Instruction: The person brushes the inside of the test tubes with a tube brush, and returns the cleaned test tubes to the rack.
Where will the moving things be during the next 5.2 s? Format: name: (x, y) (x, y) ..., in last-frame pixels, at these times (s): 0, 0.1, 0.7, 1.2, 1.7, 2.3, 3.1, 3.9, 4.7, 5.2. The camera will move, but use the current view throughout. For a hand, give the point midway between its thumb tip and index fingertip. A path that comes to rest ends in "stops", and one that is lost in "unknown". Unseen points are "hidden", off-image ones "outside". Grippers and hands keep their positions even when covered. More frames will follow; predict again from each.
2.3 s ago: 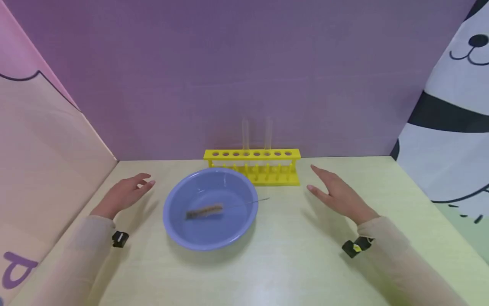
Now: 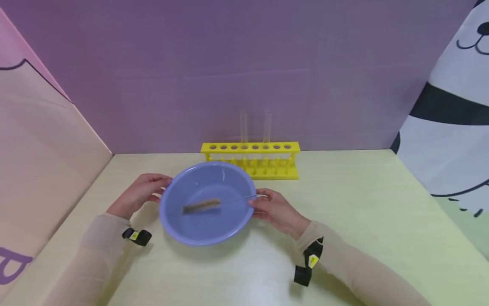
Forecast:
blue plastic basin: (208, 203) (208, 204) (208, 204) (215, 204) (225, 204) (240, 206) (255, 206) (261, 206) stops
wire-handled tube brush: (218, 202) (218, 202) (219, 202) (225, 202) (235, 202) (248, 203) (262, 204) (267, 204) stops
left hand: (174, 182) (174, 182) (175, 184) (181, 186) (189, 188) (201, 189) (215, 191) (220, 191) (215, 185) (212, 161)
right hand: (252, 199) (252, 198) (253, 198) (260, 197) (271, 197) (285, 197) (300, 198) (305, 197) (309, 194) (309, 193)

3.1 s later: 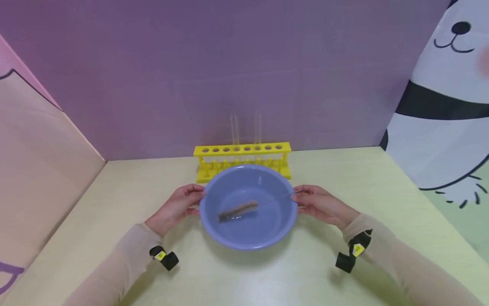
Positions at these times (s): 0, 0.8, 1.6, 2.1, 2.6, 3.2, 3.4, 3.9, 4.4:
left hand: (208, 193) (213, 193) (208, 188) (204, 164) (211, 147) (219, 139) (221, 138) (229, 136) (236, 138)
right hand: (292, 197) (297, 196) (300, 192) (300, 192) (299, 192) (299, 198) (301, 196) (303, 198) (305, 195)

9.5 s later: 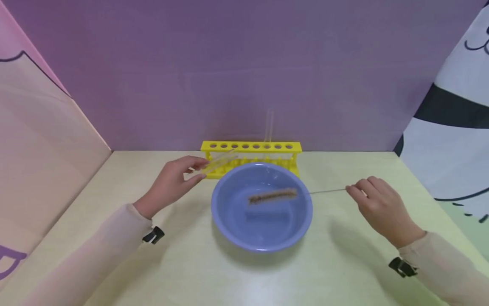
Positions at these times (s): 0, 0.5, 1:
wire-handled tube brush: (295, 193) (294, 189) (301, 182)
clear glass test tube: (205, 167) (203, 179) (206, 186)
left hand: (209, 170) (208, 182) (210, 187)
right hand: (355, 188) (356, 185) (364, 179)

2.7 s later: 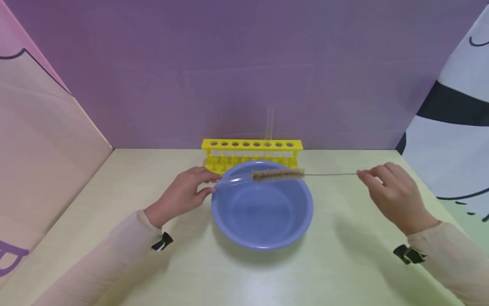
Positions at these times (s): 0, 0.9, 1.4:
right hand: (366, 174) (359, 176) (357, 178)

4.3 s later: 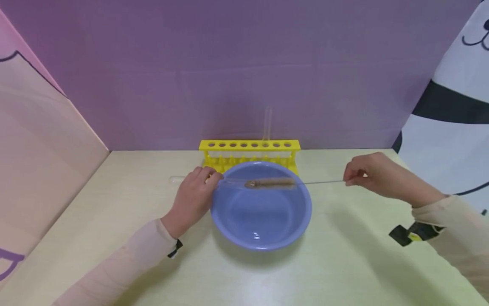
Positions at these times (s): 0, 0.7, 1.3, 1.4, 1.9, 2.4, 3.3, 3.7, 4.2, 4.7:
wire-handled tube brush: (293, 183) (290, 180) (287, 179) (286, 179) (282, 179) (278, 178) (276, 179) (274, 180) stops
clear glass test tube: (213, 181) (215, 183) (216, 184) (215, 183) (216, 184) (215, 185) (217, 187) (218, 187) stops
left hand: (217, 182) (220, 185) (222, 185) (222, 185) (222, 186) (221, 185) (226, 187) stops
right hand: (347, 185) (345, 182) (343, 182) (342, 182) (339, 177) (336, 176) (330, 178) (329, 178) stops

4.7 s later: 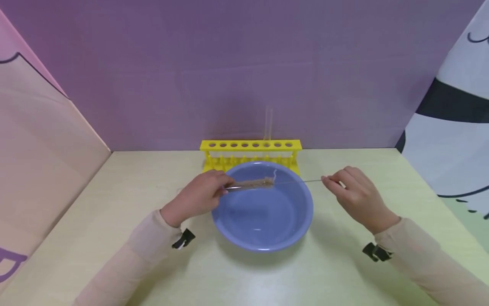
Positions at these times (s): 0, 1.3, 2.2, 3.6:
wire-handled tube brush: (271, 182) (270, 183) (266, 184) (259, 188)
clear glass test tube: (222, 188) (226, 187) (227, 188) (232, 189)
left hand: (230, 189) (234, 188) (236, 188) (244, 189)
right hand: (327, 180) (325, 183) (320, 181) (309, 187)

